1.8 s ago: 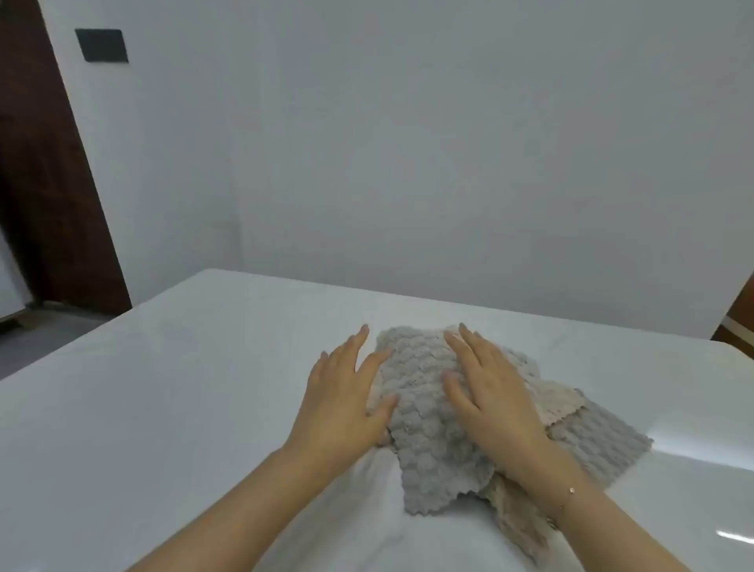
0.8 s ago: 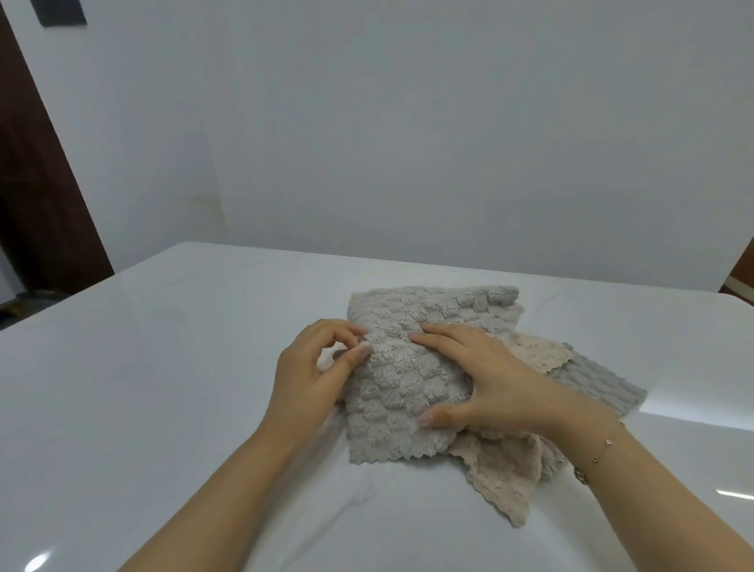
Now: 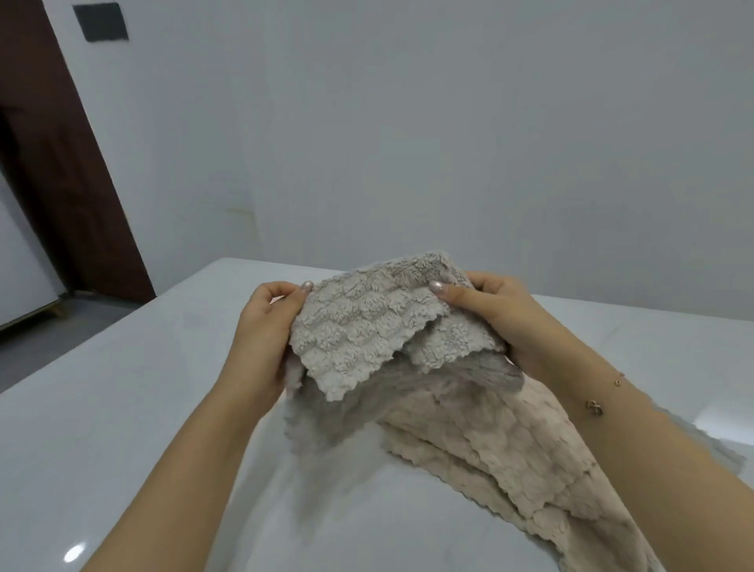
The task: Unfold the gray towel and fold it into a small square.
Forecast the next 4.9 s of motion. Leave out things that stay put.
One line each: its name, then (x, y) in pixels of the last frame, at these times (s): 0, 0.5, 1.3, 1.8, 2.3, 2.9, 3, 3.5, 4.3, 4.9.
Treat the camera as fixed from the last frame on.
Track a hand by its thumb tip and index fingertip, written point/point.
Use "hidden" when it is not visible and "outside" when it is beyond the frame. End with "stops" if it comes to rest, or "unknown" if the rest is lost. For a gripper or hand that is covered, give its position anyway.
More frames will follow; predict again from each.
gray textured towel: (386, 336) (267, 447) (247, 489) (245, 468) (262, 439) (264, 439) (254, 440) (243, 434) (227, 472) (253, 457)
left hand: (307, 285)/(304, 292) (197, 373)/(201, 377) (202, 491)/(235, 436) (201, 383)/(201, 398) (203, 337)/(193, 324) (209, 362)/(205, 336) (204, 377)/(212, 341) (140, 560)/(170, 534) (90, 561)/(89, 560) (145, 444)/(131, 452)
right hand: (435, 291)/(424, 294) (289, 377)/(297, 391) (271, 462)/(288, 427) (316, 365)/(322, 375) (353, 337)/(357, 322) (298, 364)/(327, 333) (294, 368)/(315, 330) (266, 566)/(272, 521) (301, 516)/(323, 540) (310, 399)/(323, 414)

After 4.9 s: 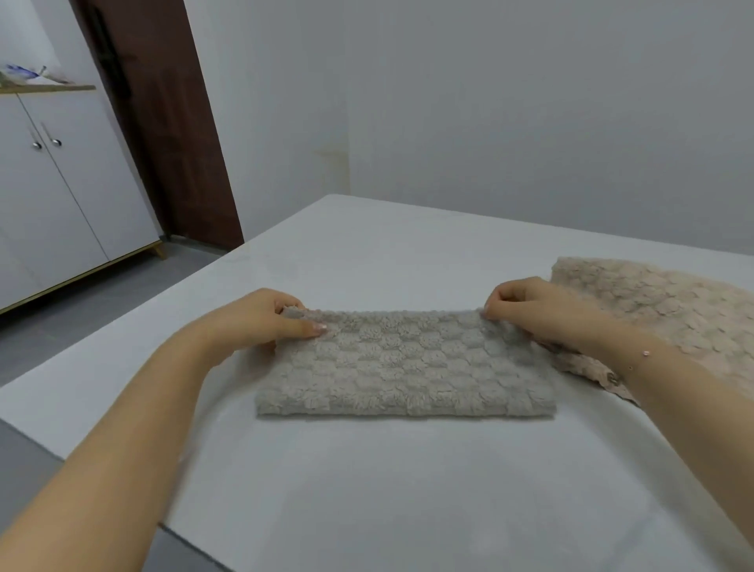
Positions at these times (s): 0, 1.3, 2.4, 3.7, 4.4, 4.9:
gray textured towel: (405, 363) (398, 356) (411, 361) (421, 365) (356, 349) (370, 348)
left hand: (330, 327)/(311, 336) (384, 340)/(374, 300) (554, 430)/(525, 427) (385, 343)/(366, 352) (286, 324)/(284, 316) (342, 298)/(348, 284)
right hand: (484, 306)/(493, 324) (413, 338)/(410, 299) (508, 336)/(497, 339) (475, 355)/(453, 342) (366, 309)/(384, 316) (369, 301)/(381, 315)

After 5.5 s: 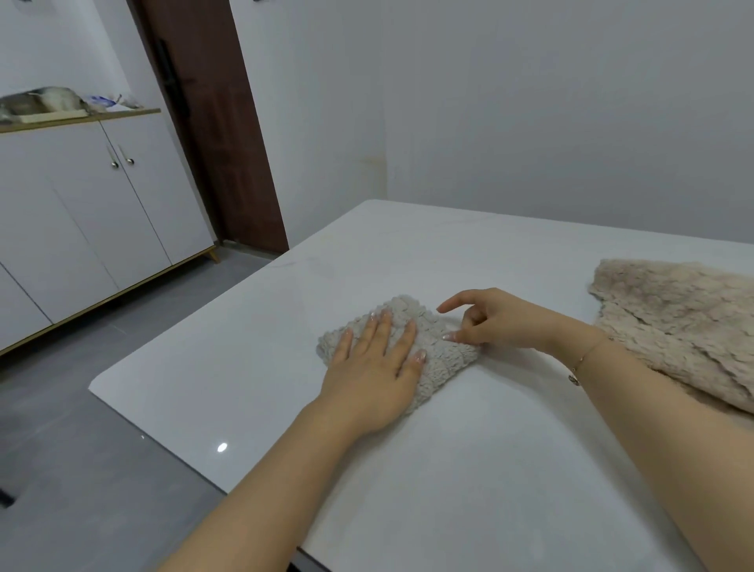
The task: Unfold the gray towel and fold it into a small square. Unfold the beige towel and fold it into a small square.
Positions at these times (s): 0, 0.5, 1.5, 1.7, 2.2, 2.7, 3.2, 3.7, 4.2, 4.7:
gray textured towel: (403, 348) (387, 342) (379, 307) (363, 278) (344, 259) (352, 260) (373, 261) stops
beige textured towel: (683, 307) (683, 307) (683, 307) (683, 307) (683, 307) (683, 307) (683, 307) (683, 307) (661, 336) (504, 310)
pile of beige and gray towels: (683, 366) (683, 366) (683, 366) (683, 366) (683, 366) (683, 366) (683, 366) (683, 366) (683, 366) outside
left hand: (420, 352)/(414, 316) (453, 337)/(425, 303) (352, 295)/(339, 292) (337, 265)/(329, 261) (322, 239)/(326, 247) (323, 244)/(318, 238) (502, 276)/(489, 256) outside outside/(746, 275) (496, 245)/(502, 254)
right hand: (443, 338)/(437, 316) (461, 307)/(453, 305) (410, 315)/(423, 306) (394, 285)/(411, 273) (368, 264)/(380, 257) (389, 271)/(391, 264) (594, 268)/(586, 223) outside outside (693, 339)/(677, 271)

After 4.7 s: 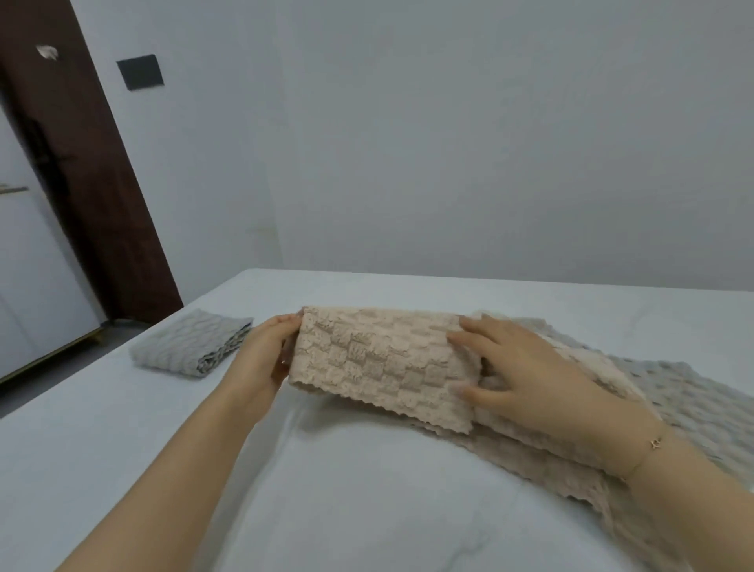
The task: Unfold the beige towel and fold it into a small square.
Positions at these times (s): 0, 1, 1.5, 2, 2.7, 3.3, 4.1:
beige textured towel: (386, 363) (371, 382) (367, 373) (384, 378) (388, 355) (372, 301) (339, 420)
pile of beige and gray towels: (589, 430) (619, 382) (553, 370) stops
left hand: (304, 316)/(316, 323) (386, 422)/(388, 376) (373, 413)/(364, 411) (349, 389)/(348, 382) (299, 376)/(291, 391) (253, 231)/(265, 242) (176, 391)/(203, 407)
right hand: (450, 384)/(444, 324) (502, 364)/(509, 344) (395, 419)/(385, 371) (385, 358)/(382, 362) (443, 291)/(429, 311) (444, 219)/(439, 226) (433, 387)/(439, 409)

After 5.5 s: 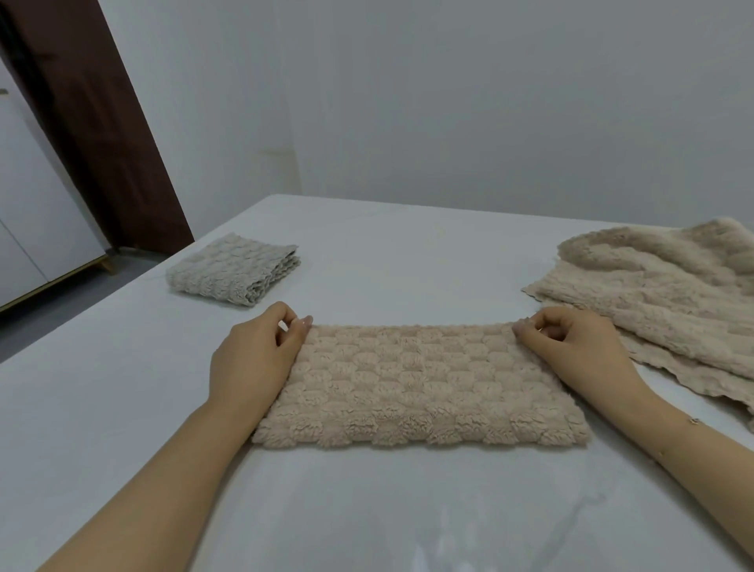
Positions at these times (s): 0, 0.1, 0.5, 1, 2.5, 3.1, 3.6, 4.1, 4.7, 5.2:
beige textured towel: (418, 384) (419, 384) (425, 383) (413, 383) (403, 384) (426, 386) (403, 394) (359, 397) (351, 398) (352, 399)
left hand: (307, 310)/(297, 336) (307, 312)/(298, 334) (306, 301)/(294, 303) (388, 384)/(386, 326) (596, 427)/(570, 424) (524, 397)/(530, 413) (319, 379)/(318, 370) (264, 390)/(260, 394) (245, 384)/(254, 385) (266, 369)/(263, 346)
right hand: (516, 322)/(527, 347) (514, 323)/(526, 348) (519, 319)/(529, 303) (445, 402)/(439, 334) (562, 346)/(519, 323) (566, 399)/(522, 370) (427, 313)/(417, 314) (340, 332)/(360, 342) (337, 326)/(351, 333) (392, 292)/(392, 289)

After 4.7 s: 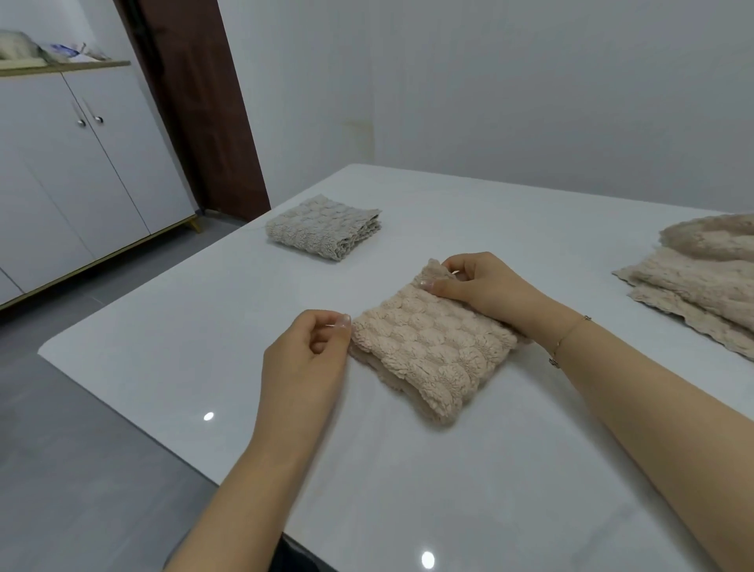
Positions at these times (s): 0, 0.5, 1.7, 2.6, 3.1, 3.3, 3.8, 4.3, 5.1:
beige textured towel: (434, 347) (440, 343) (438, 345) (453, 333) (487, 257) (496, 232) (515, 211) (519, 201) (527, 192)
left hand: (343, 319)/(351, 321) (366, 305)/(364, 286) (481, 340)/(479, 296) (420, 303)/(401, 288) (466, 222)/(458, 200) (478, 195)/(473, 173) (477, 189)/(466, 184) (448, 200)/(456, 184) (476, 222)/(479, 201)
right hand: (422, 282)/(433, 291) (484, 253)/(482, 251) (523, 326)/(511, 309) (478, 301)/(468, 269) (513, 237)/(515, 233) (525, 210)/(517, 217) (536, 199)/(577, 173) (537, 190)/(576, 179) (547, 221)/(562, 207)

